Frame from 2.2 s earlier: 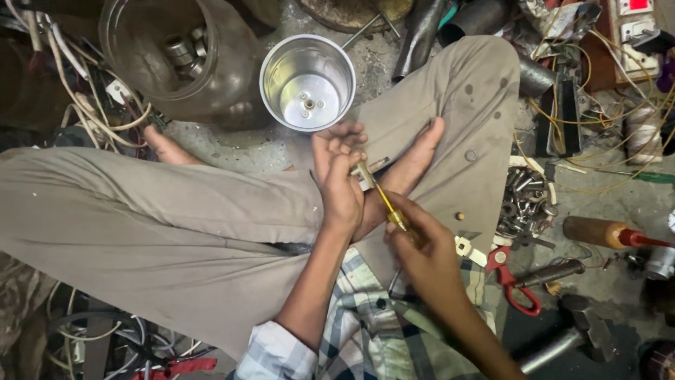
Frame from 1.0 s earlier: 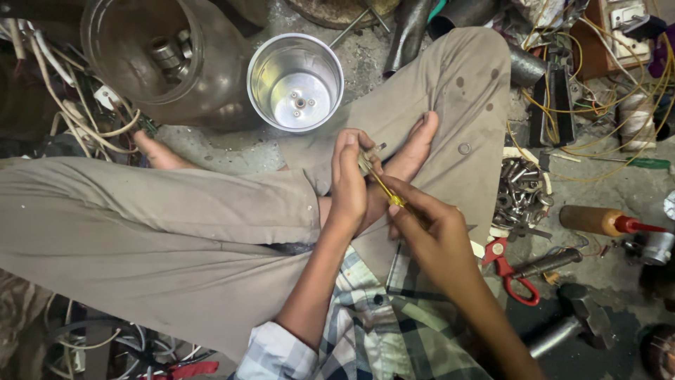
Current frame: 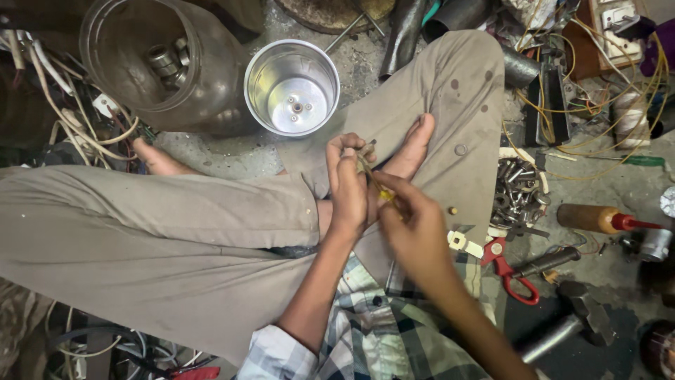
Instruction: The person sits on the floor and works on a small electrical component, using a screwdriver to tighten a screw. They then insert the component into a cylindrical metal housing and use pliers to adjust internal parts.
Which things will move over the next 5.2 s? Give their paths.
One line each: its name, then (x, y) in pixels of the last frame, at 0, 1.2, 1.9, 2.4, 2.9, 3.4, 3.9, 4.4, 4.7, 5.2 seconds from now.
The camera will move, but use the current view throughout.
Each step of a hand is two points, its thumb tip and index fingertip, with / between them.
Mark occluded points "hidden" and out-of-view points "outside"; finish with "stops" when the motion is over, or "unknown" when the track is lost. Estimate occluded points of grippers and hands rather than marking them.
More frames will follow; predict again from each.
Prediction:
yellow-handled screwdriver: (387, 194) (376, 199) (377, 208) (375, 205) (372, 193) (365, 194) (361, 186) (344, 193) (339, 190) (340, 185)
round yellowish plastic coupler with metal shaft: (362, 159) (342, 159) (337, 165) (340, 166) (343, 171) (335, 157) (335, 158) (330, 161) stops
left hand: (351, 153)/(357, 142) (316, 140)/(344, 137) (310, 138)/(340, 149) (318, 137)/(341, 148) (323, 153)/(342, 155) (314, 142)/(335, 134) (318, 142)/(327, 134) (316, 147)/(320, 139) stops
right hand: (385, 207)/(378, 176) (372, 204)/(368, 174) (379, 216)/(366, 186) (374, 214)/(364, 184) (369, 201)/(372, 188) (370, 199)/(365, 184) (375, 190)/(364, 182) (354, 194)/(351, 190) (351, 196)/(347, 189) (353, 191)/(352, 186)

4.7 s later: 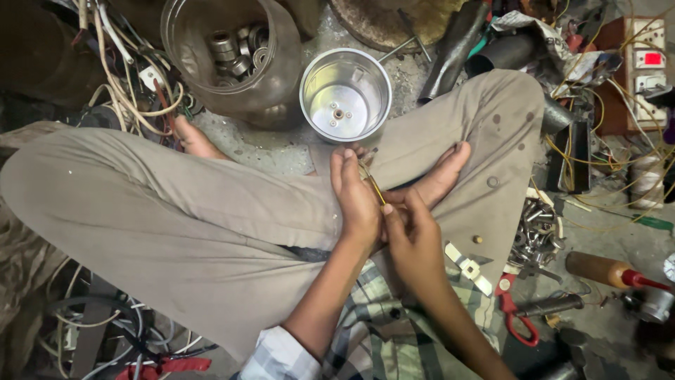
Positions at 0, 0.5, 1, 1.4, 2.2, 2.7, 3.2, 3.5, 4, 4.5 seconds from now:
yellow-handled screwdriver: (381, 199) (384, 195) (395, 187) (380, 205) (406, 248) stops
round yellowish plastic coupler with metal shaft: (362, 167) (364, 168) (368, 168) (358, 170) (386, 191) (413, 200) (426, 196) (415, 197) (416, 206) (406, 201)
left hand: (348, 153)/(357, 147) (350, 154)/(357, 145) (351, 154)/(361, 148) (342, 156)/(352, 152) (376, 170)/(381, 155) (404, 186)/(408, 153) (436, 196)/(426, 165) (429, 185)/(418, 184) (403, 189)/(394, 184) (395, 188)/(405, 169)
right hand: (386, 207)/(382, 200) (390, 203)/(388, 198) (402, 192)/(398, 188) (383, 207)/(379, 201) (410, 211)/(421, 173) (424, 217)/(430, 184) (429, 215)/(439, 188) (420, 217)/(430, 187) (412, 210)/(419, 203) (421, 231)/(431, 193)

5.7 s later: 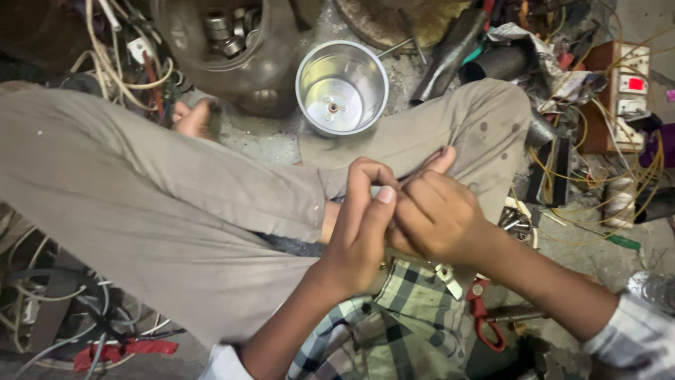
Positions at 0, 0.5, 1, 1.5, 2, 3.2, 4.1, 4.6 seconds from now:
yellow-handled screwdriver: (389, 243) (389, 243) (389, 243) (389, 243) (389, 243) (390, 218) (395, 221) (358, 209)
round yellowish plastic coupler with metal shaft: hidden hidden (358, 186) (330, 159) (334, 160) (349, 171) (350, 174) (333, 172)
left hand: (385, 192)/(392, 183) (405, 202)/(413, 214) (352, 167)/(362, 170) (314, 146)/(330, 141) (324, 142)/(338, 148) (329, 148)/(353, 150) (336, 150)/(347, 153) (319, 154)/(325, 154)
right hand: (391, 213)/(399, 198) (418, 242)/(425, 226) (539, 321)/(541, 322) (447, 344)/(456, 343) (452, 302)/(465, 312) (388, 231)/(385, 195) (392, 234)/(381, 195) (356, 226)/(352, 201)

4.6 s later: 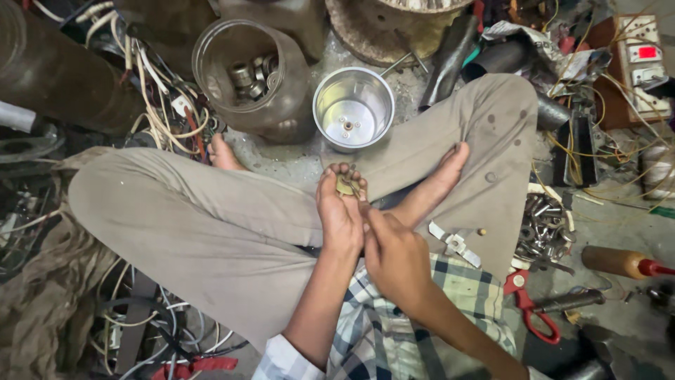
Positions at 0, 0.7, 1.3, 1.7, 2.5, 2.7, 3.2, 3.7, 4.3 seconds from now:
yellow-handled screwdriver: (369, 213) (400, 194) (397, 166) (404, 221) (393, 214) (394, 212) (395, 212) (395, 212) (375, 213)
round yellowish plastic coupler with metal shaft: (346, 186) (358, 181) (381, 191) (369, 179) (363, 179) (365, 180) (363, 180) (364, 181) (351, 185)
left hand: (331, 171)/(336, 170) (342, 175)/(340, 157) (363, 162)/(391, 179) (346, 154)/(376, 172) (346, 162)/(374, 171) (347, 162)/(375, 173) (349, 163)/(370, 167) (349, 164)/(369, 164) (336, 171)/(350, 173)
right hand: (371, 231)/(364, 208) (392, 203)/(388, 195) (388, 176)/(386, 167) (406, 231)/(401, 202) (397, 219)/(383, 197) (397, 217)/(385, 196) (399, 217)/(386, 198) (400, 217)/(386, 198) (379, 218)/(372, 204)

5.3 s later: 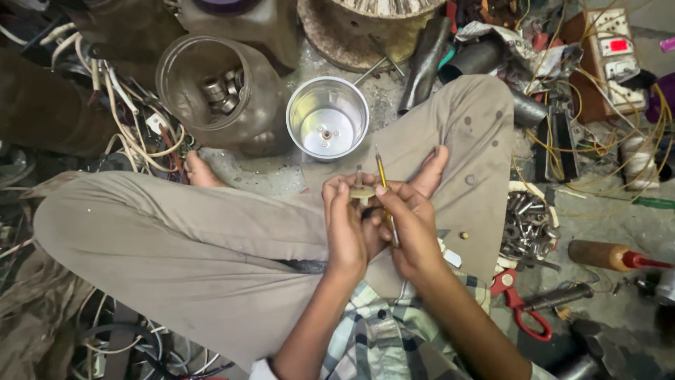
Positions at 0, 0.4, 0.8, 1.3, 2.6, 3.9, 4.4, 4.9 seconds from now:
yellow-handled screwdriver: (386, 197) (380, 186) (392, 199) (395, 236) (393, 224) (397, 236) (393, 233) (376, 241)
round yellowish plastic coupler with metal shaft: (361, 192) (359, 204) (345, 201) (348, 204) (354, 207) (355, 197) (360, 201) (343, 201)
left hand: (339, 185)/(351, 180) (321, 185)/(362, 181) (325, 182)/(350, 188) (328, 170)/(346, 196) (332, 188)/(349, 196) (346, 191)/(350, 164) (349, 185)/(334, 151) (322, 170)/(312, 160)
right hand: (379, 190)/(374, 187) (378, 196)/(370, 192) (385, 201)/(387, 178) (395, 244)/(381, 214) (386, 235)/(390, 211) (395, 247)/(390, 222) (389, 243)/(381, 217) (373, 251)/(365, 221)

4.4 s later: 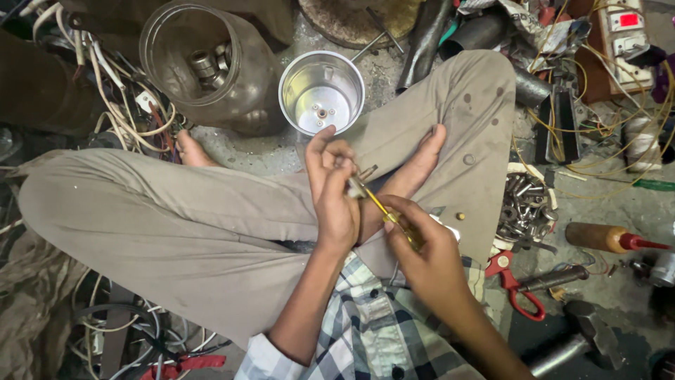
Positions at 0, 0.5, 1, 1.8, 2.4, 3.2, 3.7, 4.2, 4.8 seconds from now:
yellow-handled screwdriver: (389, 216) (371, 224) (355, 224) (382, 218) stops
round yellowish plastic coupler with metal shaft: (358, 184) (340, 183) (337, 188) (346, 200) (346, 202) (342, 205) (343, 204) (336, 206) (304, 191)
left hand: (346, 167)/(331, 131) (318, 151)/(308, 140) (310, 153)/(303, 155) (325, 169)/(314, 156) (325, 174)/(319, 158) (322, 174)/(320, 160) (320, 170)/(324, 153) (308, 166)/(316, 155) (279, 168)/(284, 166)
right hand: (387, 227)/(379, 200) (370, 235)/(362, 205) (356, 231)/(351, 202) (370, 218)/(375, 175) (357, 212)/(363, 185) (353, 218)/(355, 191) (369, 211)/(371, 186) (408, 201)/(404, 193) (365, 75)/(360, 75)

